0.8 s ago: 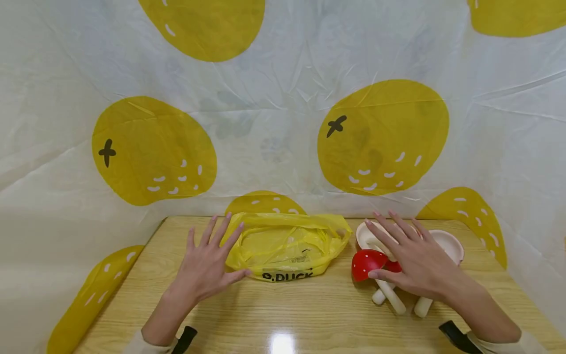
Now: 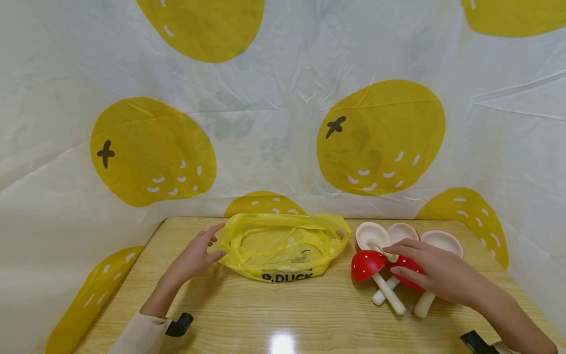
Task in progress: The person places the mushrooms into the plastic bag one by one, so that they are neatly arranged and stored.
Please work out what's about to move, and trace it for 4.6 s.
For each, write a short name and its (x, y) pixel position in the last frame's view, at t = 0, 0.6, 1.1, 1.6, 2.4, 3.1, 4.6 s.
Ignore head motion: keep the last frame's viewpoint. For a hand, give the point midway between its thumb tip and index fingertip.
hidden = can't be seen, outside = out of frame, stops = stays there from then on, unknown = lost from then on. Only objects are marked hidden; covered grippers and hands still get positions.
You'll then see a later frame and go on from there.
small red toy mushroom: (373, 239) (373, 239) (373, 239) (373, 239) (369, 238) (367, 213) (345, 209)
right hand: (394, 265) (399, 282) (402, 268) (387, 253) (386, 241) (384, 228) (359, 223)

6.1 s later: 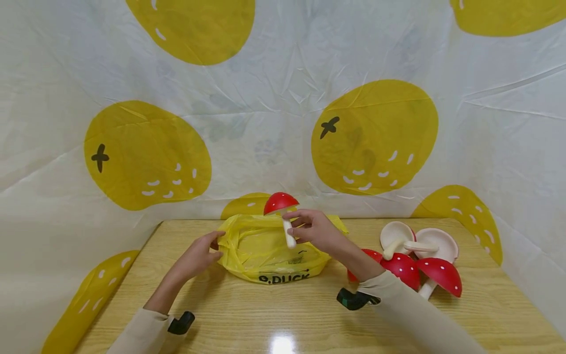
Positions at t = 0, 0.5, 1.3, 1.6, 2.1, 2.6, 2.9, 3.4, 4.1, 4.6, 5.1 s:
small red toy mushroom: (283, 212) (268, 217) (251, 226) (249, 228) (244, 235) (244, 237) (242, 240) (244, 241) (246, 238) (250, 239) (252, 236)
right hand: (290, 227) (274, 231) (256, 242) (252, 246) (250, 252) (253, 256) (252, 259) (253, 260) (258, 257) stops

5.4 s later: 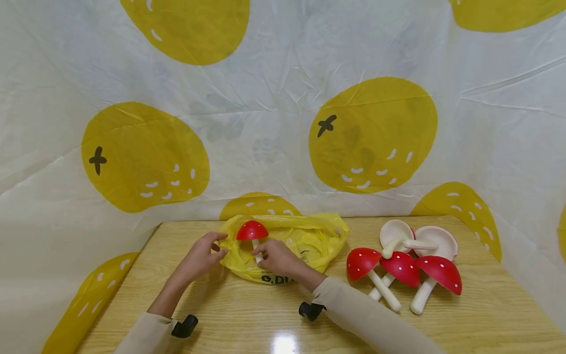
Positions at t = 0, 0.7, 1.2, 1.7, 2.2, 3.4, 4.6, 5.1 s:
right hand: (260, 261) (263, 255) (263, 257) (264, 254) (266, 254) (285, 253) (338, 258) (367, 260)

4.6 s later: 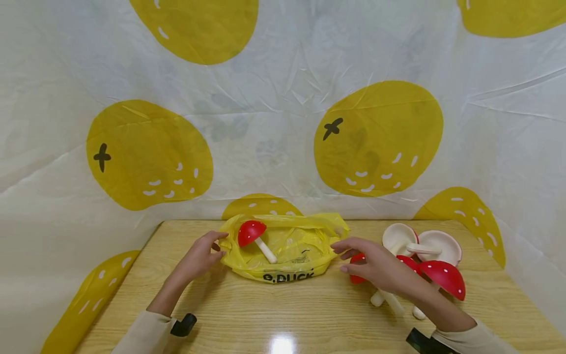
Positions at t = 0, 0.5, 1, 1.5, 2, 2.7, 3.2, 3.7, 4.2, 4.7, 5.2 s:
red toy mushroom with long stem: (362, 269) (362, 269) (362, 269) (362, 269) (362, 269) (371, 276) (369, 275) (362, 266) (349, 254) (329, 239) (312, 229)
right hand: (341, 260) (370, 263) (384, 273) (388, 287) (389, 293) (385, 299) (380, 297) (372, 289) (358, 273) (341, 258) (325, 247)

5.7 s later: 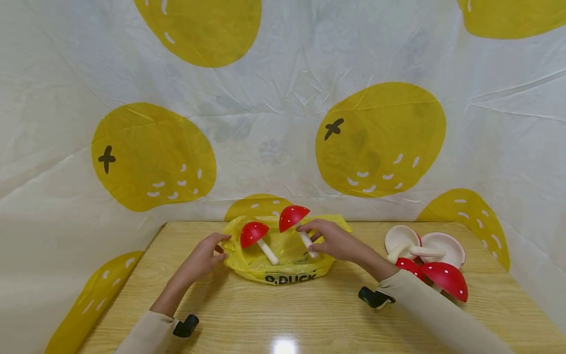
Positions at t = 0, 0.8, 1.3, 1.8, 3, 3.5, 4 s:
red toy mushroom with long stem: (297, 225) (285, 230) (284, 230) (284, 235) stops
right hand: (308, 242) (295, 244) (296, 245) (296, 249) stops

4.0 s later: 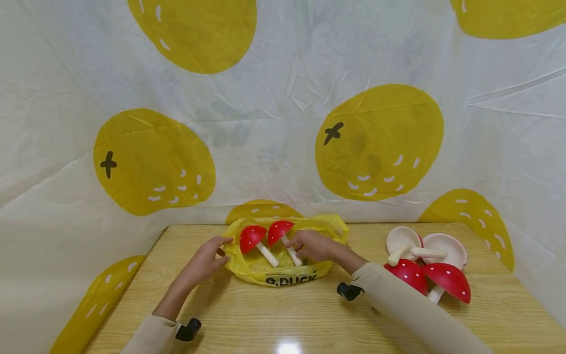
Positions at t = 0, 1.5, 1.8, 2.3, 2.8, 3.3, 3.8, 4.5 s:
right hand: (296, 253) (311, 252) (322, 250) (342, 246) (364, 246) (390, 243) (410, 246) (424, 252)

